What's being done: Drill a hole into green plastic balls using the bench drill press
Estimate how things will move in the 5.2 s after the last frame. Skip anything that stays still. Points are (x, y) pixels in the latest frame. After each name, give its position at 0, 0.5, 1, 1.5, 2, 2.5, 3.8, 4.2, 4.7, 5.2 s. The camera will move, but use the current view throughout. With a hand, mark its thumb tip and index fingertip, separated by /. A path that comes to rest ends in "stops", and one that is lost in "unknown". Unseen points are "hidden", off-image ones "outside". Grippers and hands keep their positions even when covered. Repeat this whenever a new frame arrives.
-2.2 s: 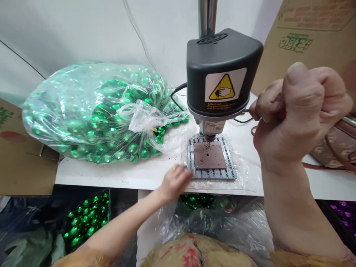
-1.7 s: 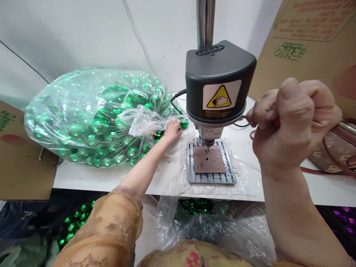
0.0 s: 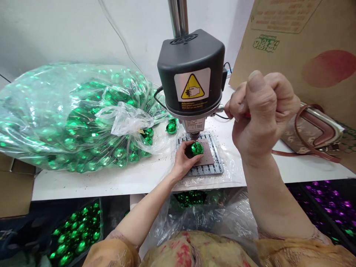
drill press feed lever: (229, 109) (227, 114) (226, 118) (227, 109) (225, 107) (226, 108) (228, 115) (227, 117) (227, 109) (225, 107)
shiny green plastic ball: (172, 128) (172, 128) (172, 128) (172, 128) (172, 128) (171, 130) (196, 150) (196, 150) (193, 152) hidden
left hand: (203, 154)/(194, 143) (203, 155)/(194, 143) (203, 155)/(194, 144) (201, 156)/(192, 145) (180, 179)/(183, 172) (177, 132)/(174, 126) (201, 155)/(193, 144) (201, 156)/(194, 144) (201, 157)/(192, 147) (174, 149)/(177, 145)
right hand: (255, 76)/(251, 112) (248, 108)/(250, 133) (245, 129)/(243, 141) (250, 74)/(251, 114) (251, 62)/(252, 102) (253, 64)/(253, 101) (246, 108)/(252, 134) (241, 122)/(247, 140) (249, 83)/(252, 117) (252, 61)/(254, 101)

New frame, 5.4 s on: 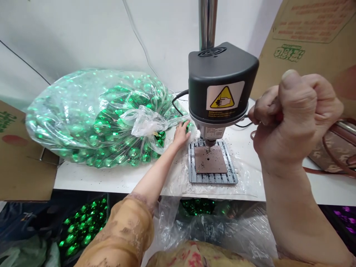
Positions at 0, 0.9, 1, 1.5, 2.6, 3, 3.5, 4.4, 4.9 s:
drill press feed lever: (252, 116) (255, 116) (256, 116) (258, 118) (259, 119) (257, 121) (252, 124) (252, 125) (255, 118)
shiny green plastic ball: (187, 128) (183, 138) (186, 141) (209, 154) (220, 157) (217, 157) (216, 156) (216, 158) (195, 215)
left hand: (188, 132)/(190, 124) (180, 132)/(180, 130) (180, 135)/(181, 134) (201, 152)/(197, 144) (214, 161)/(206, 147) (215, 162)/(207, 149) (214, 163)/(207, 149) (216, 162)/(207, 149) (200, 223)/(203, 210)
right hand: (288, 75)/(284, 112) (291, 81)/(283, 114) (291, 81)/(282, 113) (292, 80)/(283, 114) (293, 85)/(282, 118) (289, 99)/(277, 133) (275, 125)/(276, 148) (271, 123)/(276, 149) (288, 75)/(286, 112)

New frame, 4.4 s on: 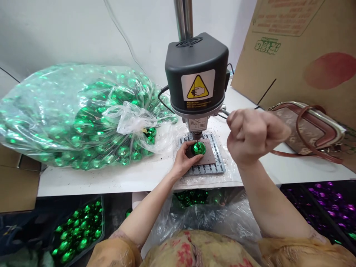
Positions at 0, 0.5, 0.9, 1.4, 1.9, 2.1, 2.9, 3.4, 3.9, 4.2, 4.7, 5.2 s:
drill press feed lever: (230, 116) (230, 108) (229, 108) (231, 107) (231, 108) (231, 108) (230, 111) (229, 117) (229, 117) (231, 107) stops
shiny green plastic ball: (199, 149) (184, 205) hidden hidden hidden hidden hidden hidden hidden hidden hidden hidden
shiny green plastic ball: hidden hidden hidden (186, 143) (195, 145) (196, 144) (199, 148) (199, 149) (198, 149) (192, 155) hidden hidden
shiny green plastic ball: hidden hidden hidden (160, 139) (160, 139) (160, 139) (160, 139) (160, 139) (160, 139) (160, 139) (160, 139) (185, 143)
left hand: (204, 154)/(196, 143) (192, 213)/(194, 201) unknown
right hand: (243, 112)/(251, 136) (253, 66)/(255, 100) (254, 64)/(254, 100) (255, 65)/(255, 101) (256, 67)/(254, 102) (255, 69)/(253, 103) (250, 99)/(254, 128) (243, 121)/(250, 140) (240, 122)/(248, 141) (248, 64)/(253, 101) (253, 67)/(254, 103) (256, 66)/(254, 103)

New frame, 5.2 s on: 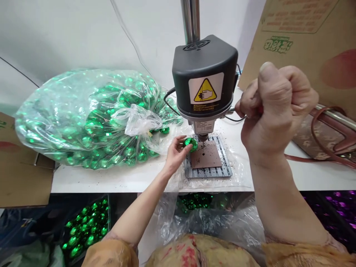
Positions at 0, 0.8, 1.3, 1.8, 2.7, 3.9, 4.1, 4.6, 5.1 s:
drill press feed lever: (239, 109) (240, 111) (240, 111) (237, 116) (239, 111) (240, 110) (240, 111) (241, 110) (239, 116)
shiny green plastic ball: (190, 145) (200, 149) (205, 150) (205, 150) (202, 153) hidden hidden hidden hidden
shiny green plastic ball: (164, 130) (164, 130) (164, 130) (164, 130) (164, 130) (192, 145) (202, 149) (208, 150) (207, 150)
left hand: (189, 143)/(185, 137) (203, 153)/(198, 142) (210, 157)/(202, 144) (210, 157)/(201, 145) (207, 159)/(198, 149) (190, 145)/(186, 138) (202, 152)/(194, 142) (209, 157)/(201, 145) (210, 156)/(201, 144)
right hand: (267, 67)/(264, 105) (267, 68)/(265, 106) (265, 79)/(262, 115) (257, 118)/(260, 139) (263, 77)/(264, 114) (268, 71)/(262, 107) (269, 72)/(264, 108) (266, 75)/(264, 110) (259, 108)/(263, 134)

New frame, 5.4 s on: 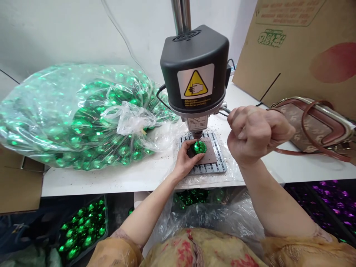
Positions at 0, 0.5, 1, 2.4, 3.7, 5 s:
drill press feed lever: (231, 113) (229, 117) (231, 104) (228, 104) (231, 106) (234, 108)
shiny green plastic ball: (200, 148) (199, 148) (197, 192) hidden hidden hidden
shiny green plastic ball: hidden hidden hidden hidden (178, 142) (196, 146)
left hand: (205, 153)/(196, 141) (205, 153)/(196, 142) (204, 197)/(201, 185) unknown
right hand: (248, 114)/(254, 136) (237, 130)/(249, 144) (253, 62)/(256, 101) (257, 72)/(253, 109) (260, 78)/(253, 113) (263, 75)/(257, 113)

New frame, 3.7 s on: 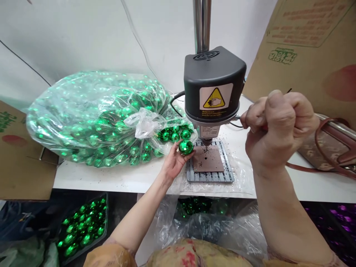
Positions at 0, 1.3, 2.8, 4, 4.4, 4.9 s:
drill press feed lever: (244, 118) (247, 119) (242, 125) (243, 116) stops
shiny green plastic ball: (186, 148) (204, 152) (206, 155) hidden hidden hidden
shiny green plastic ball: (186, 133) (186, 133) (186, 133) (186, 133) (190, 138) (200, 153)
left hand: (180, 141)/(182, 141) (206, 154)/(201, 145) (210, 161)/(204, 148) (185, 147)/(189, 141) (192, 139)/(188, 133) (203, 155)/(200, 145)
right hand: (273, 96)/(265, 125) (275, 94)/(268, 125) (256, 134)/(264, 151) (270, 80)/(269, 112) (272, 81)/(269, 112) (276, 81)/(267, 114)

